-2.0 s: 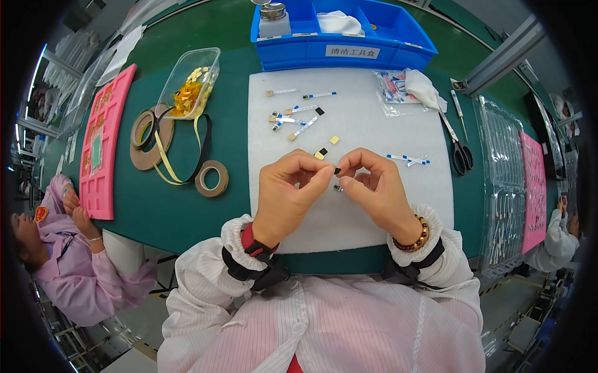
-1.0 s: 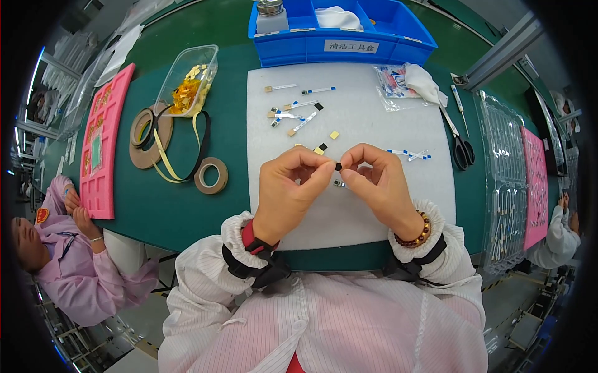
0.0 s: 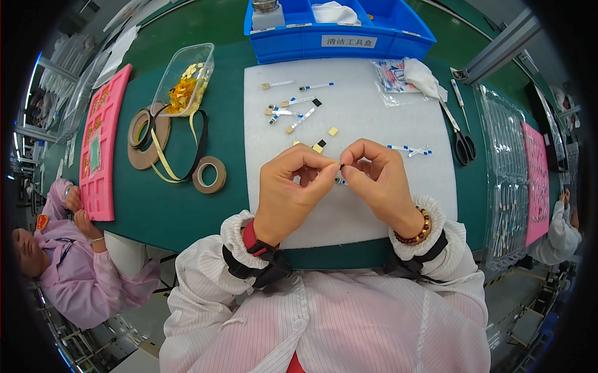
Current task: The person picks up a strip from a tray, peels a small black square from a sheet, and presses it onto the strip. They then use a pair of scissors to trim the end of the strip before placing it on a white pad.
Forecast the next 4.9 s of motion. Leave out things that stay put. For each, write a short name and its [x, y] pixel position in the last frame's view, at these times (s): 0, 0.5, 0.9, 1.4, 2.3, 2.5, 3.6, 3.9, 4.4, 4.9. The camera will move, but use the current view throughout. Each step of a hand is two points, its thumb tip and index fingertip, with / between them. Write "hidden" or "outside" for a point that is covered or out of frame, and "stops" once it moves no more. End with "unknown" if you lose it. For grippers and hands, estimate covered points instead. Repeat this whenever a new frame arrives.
left hand: [333, 170]/[329, 169] [333, 168]/[332, 169] [327, 163]/[327, 163] [331, 168]/[329, 166] [333, 167]/[331, 166] [331, 167]/[331, 166] [329, 169]/[326, 168] [332, 171]/[328, 171] [323, 160]/[323, 160] [320, 157]/[324, 166]

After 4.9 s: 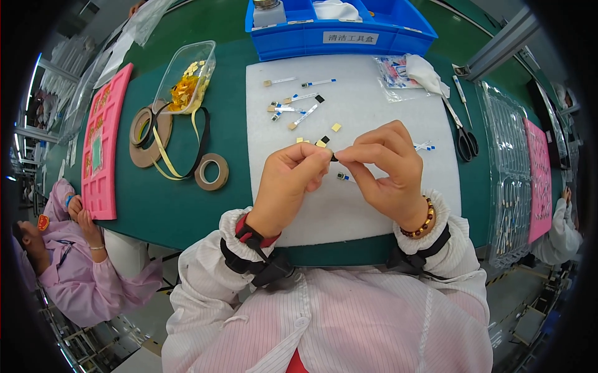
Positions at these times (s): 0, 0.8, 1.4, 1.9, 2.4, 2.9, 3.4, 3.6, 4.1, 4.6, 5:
small black adhesive square: [334, 158] [350, 148] [339, 159] [341, 157] [347, 178] [345, 177] [343, 175] [343, 175] [345, 176] [345, 176] [338, 165]
white ribbon cable strip with blue tip: [349, 178] [349, 178] [349, 178] [349, 178] [349, 178] [349, 178] [349, 178] [349, 178] [349, 178] [349, 178] [347, 159]
left hand: [323, 153]/[327, 161] [327, 159]/[329, 154] [330, 164]/[326, 159] [330, 162]/[330, 159] [325, 186]/[334, 178] [326, 186]/[336, 179] [326, 190]/[341, 180] [325, 191]/[340, 180] [324, 191]/[339, 182] [332, 184]/[336, 178] [335, 175]/[338, 170]
right hand: [350, 161]/[342, 154] [357, 149]/[356, 143] [355, 148]/[352, 142] [347, 158]/[348, 155] [354, 176]/[356, 179] [352, 175]/[354, 177] [353, 175]/[355, 177] [352, 176]/[356, 175] [350, 173]/[366, 170] [348, 162]/[362, 163] [348, 151]/[358, 154]

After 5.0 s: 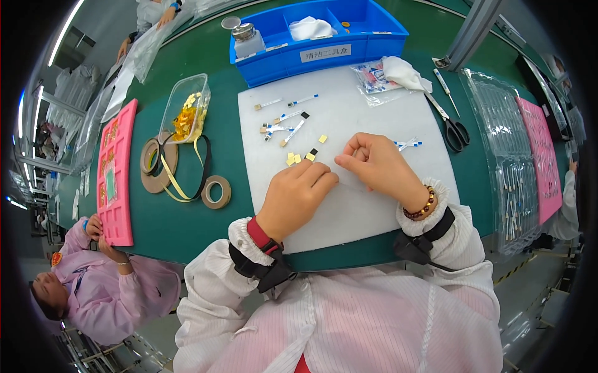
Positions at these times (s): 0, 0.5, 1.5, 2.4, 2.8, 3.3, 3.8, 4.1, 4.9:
small black adhesive square: [329, 175] [320, 162] hidden hidden hidden hidden hidden hidden hidden
white ribbon cable strip with blue tip: [331, 169] [317, 147] [524, 217] [518, 229] [515, 227] [515, 226] [516, 226] hidden hidden
left hand: [329, 185]/[331, 179] [311, 162]/[313, 161] [303, 167]/[307, 164] [302, 168]/[308, 168] unknown
right hand: [338, 160]/[348, 162] [327, 167]/[328, 163] [528, 220]/[529, 221] [523, 234]/[525, 230] [519, 233]/[522, 232] [518, 234]/[519, 235] [521, 232]/[524, 231] [526, 234]/[529, 232] [335, 160]/[334, 153]

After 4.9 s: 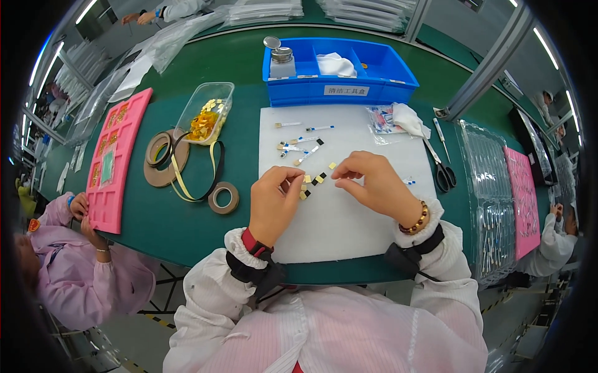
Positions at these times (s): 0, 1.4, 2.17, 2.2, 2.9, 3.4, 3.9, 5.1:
white ribbon cable strip with blue tip: [307, 155] [324, 168] [338, 193] stops
small black adhesive square: [307, 193] [307, 193] [307, 193] [307, 193] [316, 180] stops
left hand: [301, 178]/[300, 174] [311, 178]/[312, 174] [304, 188]/[303, 183] [302, 186]/[300, 181] [307, 184]/[307, 180] [311, 186]/[310, 184] stops
right hand: [339, 185]/[339, 178] [331, 174]/[330, 167] [350, 202]/[349, 197] [352, 202]/[351, 197] [331, 179]/[330, 176] [326, 178]/[327, 173] [327, 182]/[328, 179] [327, 183]/[328, 180]

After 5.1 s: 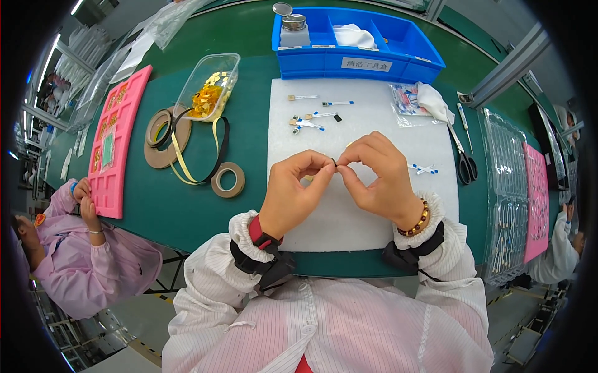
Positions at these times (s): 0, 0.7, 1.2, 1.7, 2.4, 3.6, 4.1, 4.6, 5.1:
small black adhesive square: [335, 164] [336, 168] [337, 169] [338, 168] [337, 155] [341, 171] [339, 156] [353, 173] [353, 184]
left hand: [330, 168]/[331, 166] [329, 176]/[329, 171] [330, 175]/[329, 173] [331, 174]/[330, 172] [320, 163]/[321, 162] [334, 170]/[337, 177] [327, 164]/[324, 162] [321, 175]/[329, 165] [332, 193]/[338, 187]
right hand: [345, 168]/[347, 165] [346, 171]/[349, 168] [347, 173]/[348, 169] [347, 172]/[349, 169] [346, 158]/[347, 157] [358, 171]/[352, 167] [353, 164]/[354, 153] [361, 172]/[364, 171] [361, 182]/[365, 180]

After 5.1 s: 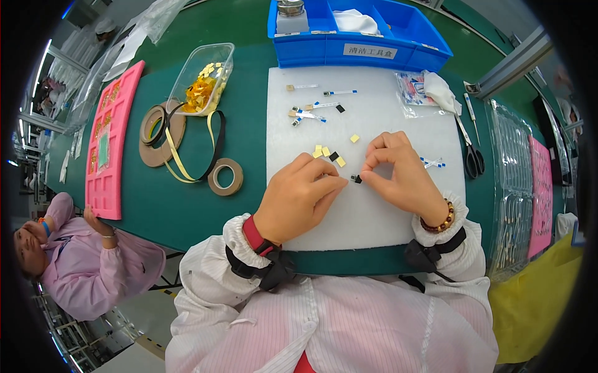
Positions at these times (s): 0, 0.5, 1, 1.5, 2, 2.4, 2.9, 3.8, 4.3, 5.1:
white ribbon cable strip with blue tip: [354, 177] [354, 177] [354, 177] [354, 177] [354, 177] hidden hidden [350, 135] [340, 137] [325, 118]
small black adhesive square: [358, 179] [358, 179] [353, 179] [355, 178] [355, 178] hidden hidden [349, 149] [340, 151] [330, 134]
left hand: [335, 189]/[343, 182] [337, 194]/[353, 186] [334, 196]/[354, 185] [341, 191]/[351, 182] [335, 179]/[344, 171] [329, 172]/[338, 167] [306, 142]/[309, 142] [341, 154]/[341, 148] [336, 155]/[336, 148] [323, 138]/[325, 134]
right hand: [367, 176]/[371, 175] [366, 176]/[370, 174] [363, 176]/[371, 174] [361, 161]/[380, 160] [344, 156]/[360, 156] [341, 152]/[358, 152] [348, 129]/[339, 128] [352, 158]/[353, 154] [433, 136]/[438, 126] [478, 175]/[483, 165]

